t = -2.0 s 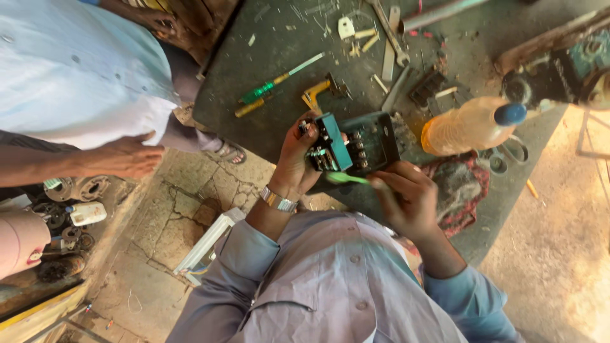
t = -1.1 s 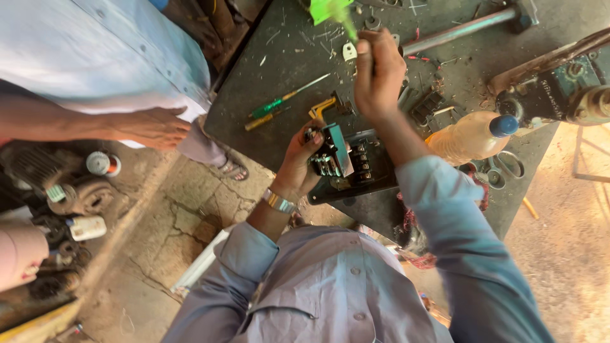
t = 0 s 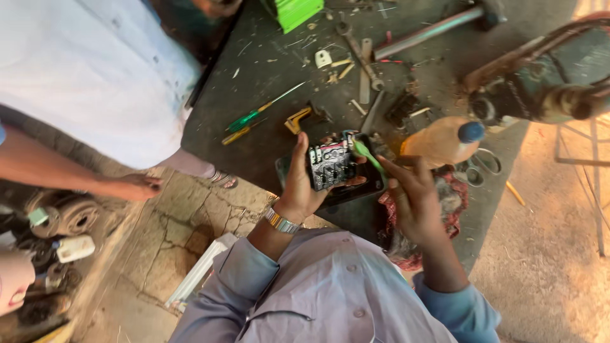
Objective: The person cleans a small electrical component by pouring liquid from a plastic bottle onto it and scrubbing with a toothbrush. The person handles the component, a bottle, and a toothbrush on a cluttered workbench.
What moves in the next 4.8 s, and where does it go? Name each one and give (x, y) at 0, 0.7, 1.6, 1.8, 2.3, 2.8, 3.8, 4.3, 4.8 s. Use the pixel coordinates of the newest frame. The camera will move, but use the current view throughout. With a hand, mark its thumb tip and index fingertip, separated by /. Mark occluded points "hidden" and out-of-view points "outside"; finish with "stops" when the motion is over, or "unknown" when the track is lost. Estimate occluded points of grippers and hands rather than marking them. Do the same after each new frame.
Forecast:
green toothbrush: (372, 159) (347, 169) (354, 168) (346, 168) (359, 187) (360, 196) (341, 192) (329, 194) (356, 181)
flat terminal block with red and yellow wires: (333, 163) (326, 170) (327, 181) (329, 183) (327, 182) (318, 183) (311, 174) (307, 171) (303, 171)
left hand: (298, 136)/(343, 140) (300, 136)/(343, 146) (302, 146)/(347, 158) (304, 148)/(345, 159) (303, 148)/(343, 158) (288, 149)/(338, 155) (275, 144)/(332, 143) (267, 142)/(325, 137) (265, 145)/(320, 136)
right hand: (391, 182)/(382, 160) (373, 174)/(367, 165) (378, 172)/(373, 164) (374, 173)/(371, 164) (378, 189)/(375, 180) (391, 199)/(384, 191) (366, 197)/(358, 193) (358, 197)/(354, 193) (373, 191)/(372, 185)

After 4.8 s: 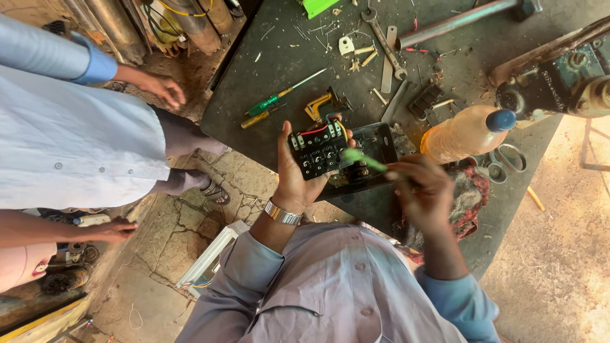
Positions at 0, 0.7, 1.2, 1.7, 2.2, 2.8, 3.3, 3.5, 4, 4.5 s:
green toothbrush: (372, 163) (365, 155) (379, 150) (385, 127) (393, 130) (398, 153) (417, 142) (424, 144) (432, 155) (410, 152)
flat terminal block with red and yellow wires: (319, 150) (327, 158) (222, 134) (206, 117) (228, 116) (303, 92) stops
left hand: (283, 121)/(339, 116) (289, 130)/(346, 129) (185, 127)/(215, 100) (178, 103)/(201, 89) (219, 109)/(228, 92) (317, 108)/(302, 65) (315, 128)/(335, 100) (327, 135)/(345, 109) (334, 113)/(329, 95) (341, 102)/(341, 89)
right hand: (389, 174)/(389, 168) (382, 168)/(384, 160) (398, 166)/(400, 161) (392, 144)/(396, 140) (398, 149)/(404, 143) (402, 172)/(406, 169) (425, 166)/(430, 159) (434, 164)/(438, 159) (442, 177)/(444, 166) (416, 171)/(418, 153)

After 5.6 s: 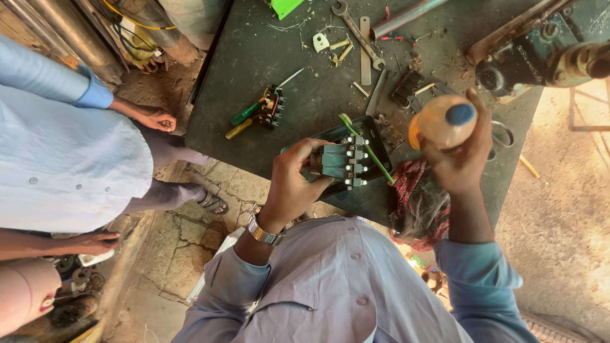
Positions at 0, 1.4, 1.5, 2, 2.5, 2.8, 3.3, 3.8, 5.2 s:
contactor block with metal core: (339, 161) (348, 151) (348, 151) (351, 152) (355, 158) (358, 160) (341, 150) (340, 157) (344, 149)
plastic bottle of orange liquid with blue cap: (443, 123) (484, 133) (483, 132) (488, 130) (493, 121) (494, 103) (484, 120) (477, 104) (468, 125)
left hand: (338, 172)/(332, 147) (345, 168)/(337, 144) (347, 170)/(337, 144) (351, 171)/(341, 146) (349, 174)/(343, 147) (348, 177)/(344, 148) (338, 166)/(331, 141) (332, 172)/(327, 145) (344, 165)/(333, 140)
right hand: (424, 135)/(471, 96) (442, 156)/(410, 130) (441, 154)/(409, 131) (437, 150)/(409, 131) (446, 153)/(410, 122) (448, 134)/(409, 100) (439, 150)/(407, 115) (444, 146)/(408, 94) (438, 158)/(403, 112)

